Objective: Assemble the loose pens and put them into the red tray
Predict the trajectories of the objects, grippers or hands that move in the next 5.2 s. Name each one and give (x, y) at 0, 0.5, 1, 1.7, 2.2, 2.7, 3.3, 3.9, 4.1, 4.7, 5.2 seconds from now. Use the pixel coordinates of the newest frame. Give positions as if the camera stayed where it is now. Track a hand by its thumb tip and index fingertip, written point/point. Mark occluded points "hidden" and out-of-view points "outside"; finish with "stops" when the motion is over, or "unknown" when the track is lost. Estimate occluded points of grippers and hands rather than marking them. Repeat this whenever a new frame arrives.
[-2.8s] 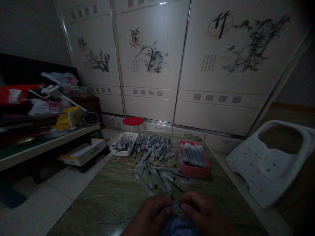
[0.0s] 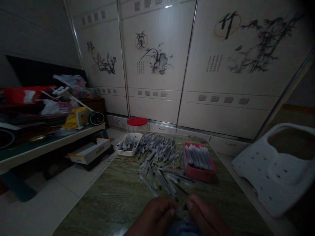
clear plastic pen: (180, 209) (181, 209) (186, 187) (176, 190) (174, 190) (174, 190) (176, 188) (192, 185) (198, 184) (214, 180) (227, 181)
left hand: (174, 211)/(179, 215) (176, 212)/(181, 215) (159, 183)/(154, 178) (160, 183)/(162, 183) (158, 181)/(160, 181) (159, 182)/(161, 182) (159, 181)/(161, 181) (143, 176)/(143, 174) (154, 184)/(156, 177) (186, 218)/(190, 221) (188, 215)/(190, 220)
right hand: (186, 201)/(187, 216) (185, 201)/(186, 217) (199, 188)/(197, 201) (194, 190)/(192, 208) (192, 192)/(187, 210) (190, 188)/(185, 204) (197, 187)/(187, 195) (211, 189)/(206, 194) (215, 187)/(212, 196) (238, 183)/(234, 195) (255, 188)/(250, 200)

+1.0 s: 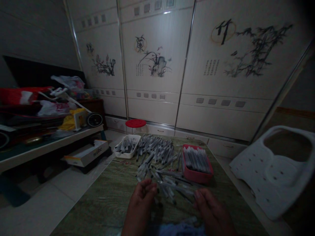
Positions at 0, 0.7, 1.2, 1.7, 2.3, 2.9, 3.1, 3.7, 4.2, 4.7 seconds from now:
clear plastic pen: (184, 189) (174, 193) (171, 193) (172, 192) (174, 191) (190, 187) (196, 186) (211, 182) (223, 183) (219, 187)
left hand: (157, 186)/(152, 181) (158, 186)/(160, 186) (156, 184)/(157, 184) (157, 184)/(159, 185) (157, 184)/(159, 184) (141, 178)/(141, 176) (151, 187)/(154, 179) (183, 221)/(188, 225) (186, 218)/(187, 223) (175, 209)/(179, 210)
right hand: (197, 191)/(194, 204) (192, 192)/(190, 210) (189, 195)/(185, 213) (187, 190)/(183, 207) (194, 189)/(185, 198) (209, 191)/(204, 197) (213, 189)/(209, 199) (235, 186)/(231, 197) (251, 190)/(246, 202) (244, 193)/(239, 206)

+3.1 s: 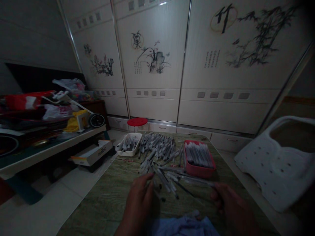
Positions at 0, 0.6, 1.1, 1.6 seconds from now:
clear plastic pen: (197, 181) (212, 177) (225, 177) (220, 181)
left hand: (153, 183)/(155, 175) (185, 215)/(190, 218) (187, 212)/(189, 217) (177, 204)/(181, 204)
right hand: (214, 183)/(211, 193) (236, 179)/(233, 191) (253, 183)/(249, 195) (246, 186)/(242, 199)

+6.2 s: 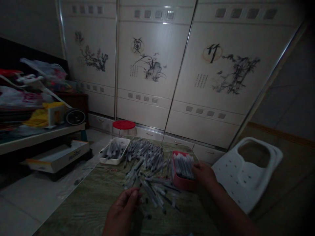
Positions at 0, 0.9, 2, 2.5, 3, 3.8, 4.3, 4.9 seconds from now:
thin black ink refill: (172, 204) (172, 204) (172, 204) (178, 201) (178, 196) hidden hidden (180, 200)
right hand: (192, 166)/(193, 167) (184, 188)/(183, 192) (184, 216)/(181, 217) (187, 210)/(185, 215) (173, 214)/(172, 215) unknown

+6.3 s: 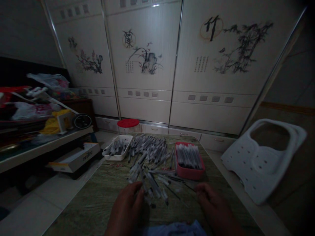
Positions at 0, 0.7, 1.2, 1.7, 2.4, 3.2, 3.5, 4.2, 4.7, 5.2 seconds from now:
thin black ink refill: (190, 187) (216, 183) (221, 188) (206, 201) hidden hidden hidden hidden hidden hidden
clear pen barrel: (172, 177) (178, 176) (185, 186) (180, 205) (170, 201) (133, 185) (132, 183) (145, 193) (154, 203) (156, 205)
small black pen tip: hidden hidden hidden hidden hidden hidden hidden (163, 192) (161, 196) (161, 198)
left hand: (143, 190)/(144, 185) (179, 184)/(180, 186) (180, 185)/(183, 187) (173, 212)/(177, 214) (163, 208)/(167, 209) (131, 187)/(134, 189) (129, 187)/(132, 185) (140, 197)/(145, 198) (150, 207)/(154, 210) (152, 209)/(156, 210)
right hand: (198, 193)/(194, 194) (228, 183)/(223, 184) (238, 181)/(226, 185) (225, 189)/(210, 195) (193, 195)/(188, 189) (170, 203)/(160, 197) (163, 210)/(151, 204) (162, 193)/(163, 197) (160, 196)/(162, 197) (162, 197)/(162, 198)

